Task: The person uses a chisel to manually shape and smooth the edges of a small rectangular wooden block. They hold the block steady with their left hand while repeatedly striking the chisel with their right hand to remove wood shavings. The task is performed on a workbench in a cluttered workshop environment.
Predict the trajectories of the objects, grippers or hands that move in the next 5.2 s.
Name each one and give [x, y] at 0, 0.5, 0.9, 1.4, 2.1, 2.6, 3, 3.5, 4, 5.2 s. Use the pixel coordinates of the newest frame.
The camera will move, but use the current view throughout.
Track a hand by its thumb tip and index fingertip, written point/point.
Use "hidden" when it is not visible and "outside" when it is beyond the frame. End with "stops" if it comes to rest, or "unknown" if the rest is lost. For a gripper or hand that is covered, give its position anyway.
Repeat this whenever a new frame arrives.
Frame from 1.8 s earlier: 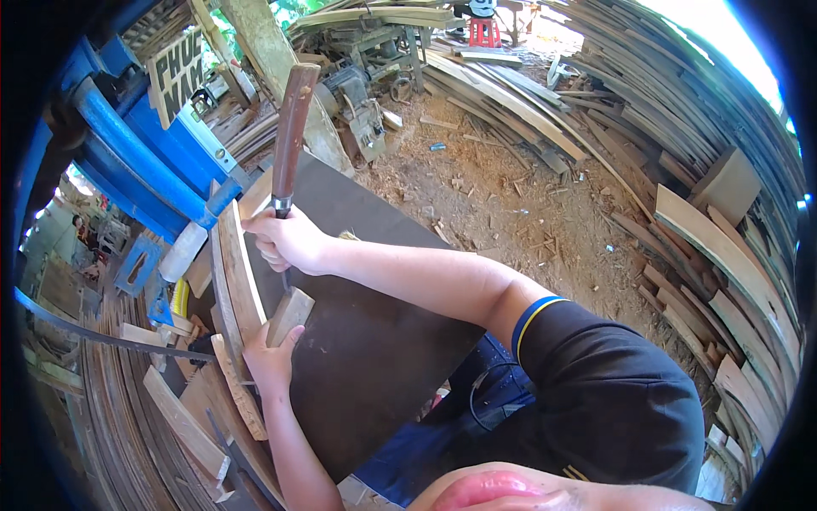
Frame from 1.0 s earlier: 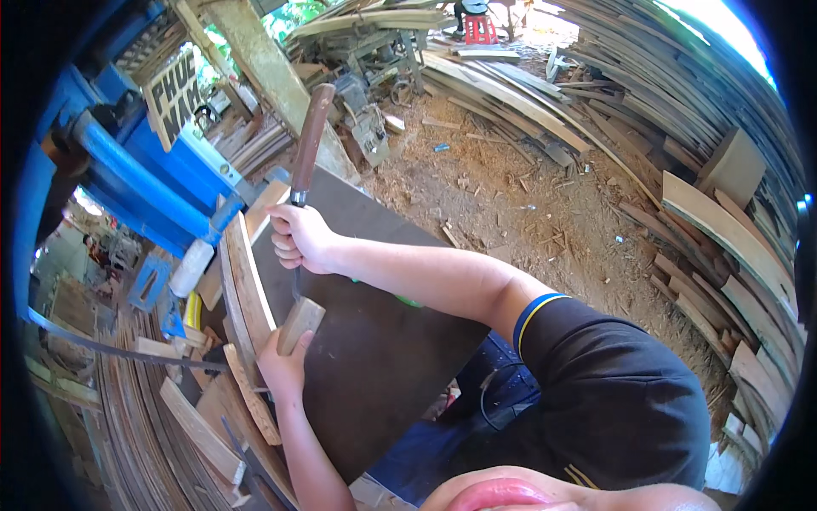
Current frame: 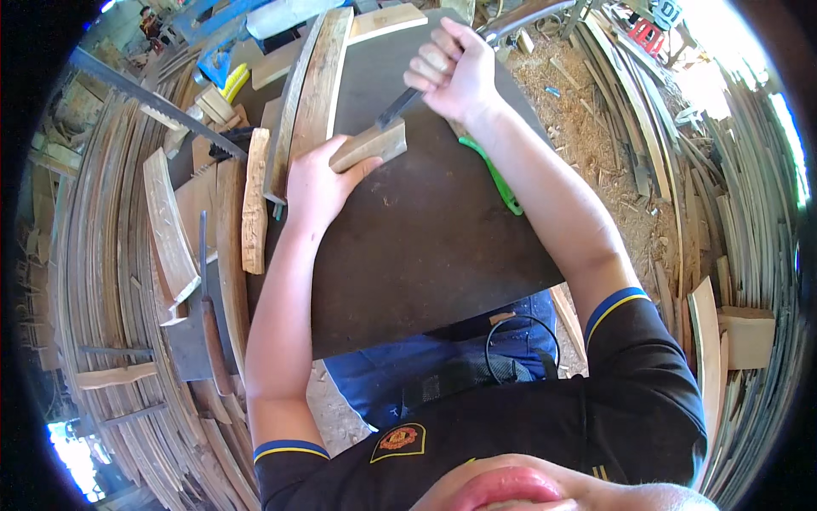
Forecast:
long chisel with brown wooden handle: [485, 37] [461, 42] [462, 37] [482, 36] [410, 87] [389, 108] [382, 111] [473, 40] [449, 46] [451, 44]
small rectangular wooden block: [370, 146] [359, 153] [355, 148] [369, 139] [364, 138] [368, 140] [370, 140] [367, 140] [354, 146] [353, 148]
left hand: [380, 162]/[358, 146] [363, 164]/[344, 152] [360, 158]/[340, 147] [380, 154]/[354, 141] [377, 152]/[351, 140] [379, 152]/[353, 139] [379, 153]/[350, 141] [367, 153]/[347, 140] [357, 152]/[339, 143] [351, 156]/[334, 131]
right hand: [441, 22]/[462, 58] [422, 28]/[438, 64] [418, 25]/[435, 62] [439, 18]/[456, 58] [453, 7]/[467, 46] [429, 14]/[447, 54] [424, 20]/[439, 60] [423, 29]/[440, 63] [406, 29]/[423, 67] [406, 32]/[427, 66]

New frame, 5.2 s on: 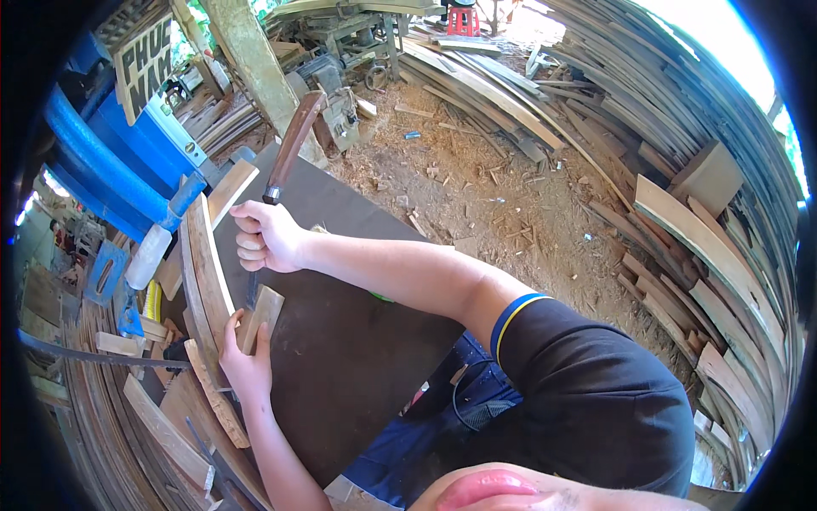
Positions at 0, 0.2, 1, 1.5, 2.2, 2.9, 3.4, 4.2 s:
left hand: [262, 326]/[240, 312] [261, 327]/[239, 313] [261, 325]/[240, 311] [262, 327]/[240, 311] [262, 328]/[239, 312] [265, 329]/[237, 310] [267, 330]/[253, 320] [258, 328]/[251, 326]
right hand: [234, 211]/[265, 227] [231, 214]/[263, 228] [233, 210]/[264, 225] [233, 212]/[265, 227] [229, 215]/[261, 229] [230, 211]/[264, 226] [238, 199]/[271, 212] [238, 195]/[268, 218]

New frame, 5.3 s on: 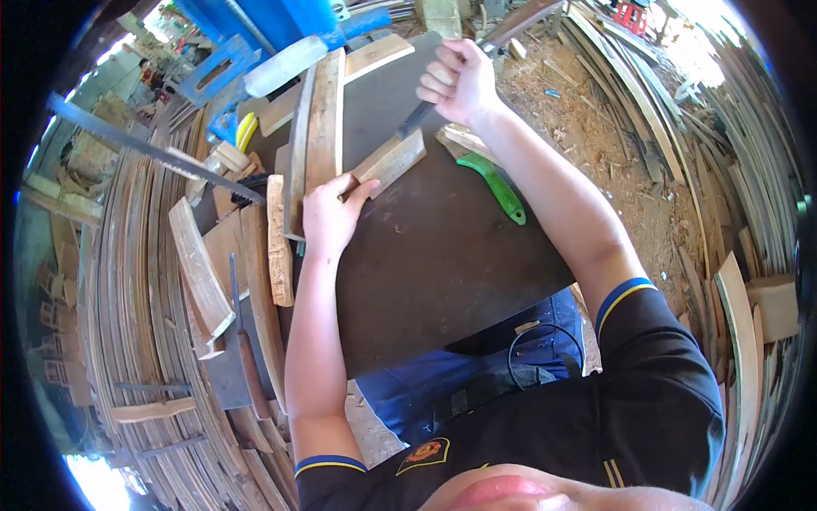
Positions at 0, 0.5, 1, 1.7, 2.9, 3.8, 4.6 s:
long chisel with brown wooden handle: [486, 47] [476, 50] [455, 58] [478, 47] [434, 75] stops
small rectangular wooden block: [388, 161] [391, 160] [387, 161] [385, 157] [372, 168] stops
left hand: [376, 183]/[358, 189] [376, 183]/[362, 183] [375, 182]/[359, 188] [374, 179]/[357, 188] [355, 188]/[343, 195] [359, 186]/[346, 192] [361, 186]/[345, 197]
right hand: [442, 43]/[462, 71] [429, 48]/[451, 77] [413, 57]/[433, 84] [439, 34]/[455, 65] [395, 69]/[414, 98] stops

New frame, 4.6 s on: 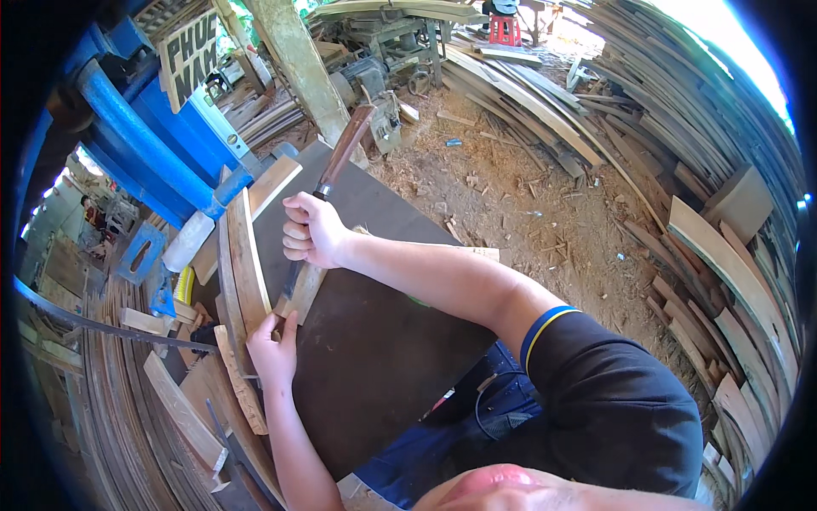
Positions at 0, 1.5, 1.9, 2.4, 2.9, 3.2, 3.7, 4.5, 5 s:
long chisel with brown wooden handle: [320, 193] [322, 183] [320, 190] [318, 197] [311, 212] [332, 181] [326, 192] [329, 190] hidden
left hand: [294, 313]/[286, 326] [295, 313]/[285, 328] [302, 307]/[292, 316] [304, 306]/[295, 306] [296, 314]/[287, 319] stops
right hand: [287, 201]/[314, 220] [288, 190]/[312, 214] [284, 199]/[311, 219] [285, 204]/[313, 223] [280, 212]/[302, 232] [296, 182]/[318, 205] [289, 195]/[311, 216] [293, 195]/[314, 215] unknown

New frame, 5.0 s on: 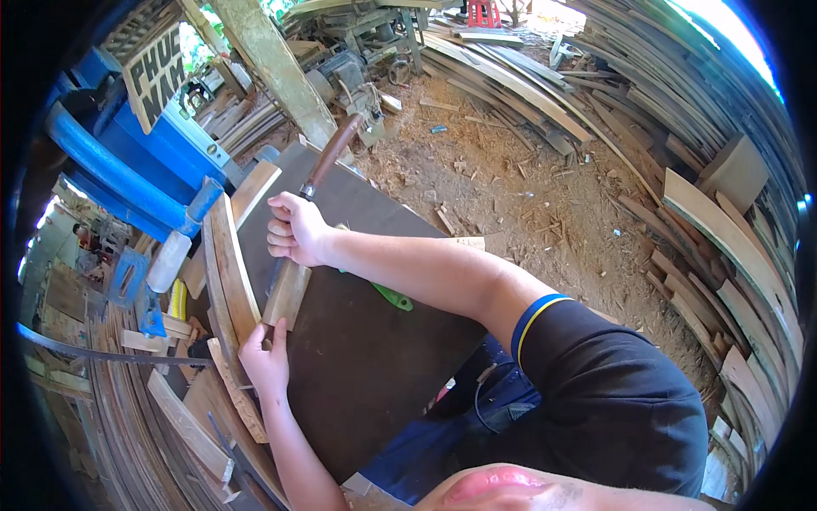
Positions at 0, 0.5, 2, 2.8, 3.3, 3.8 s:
long chisel with brown wooden handle: hidden hidden [320, 150] [324, 145] [293, 157] [304, 152]

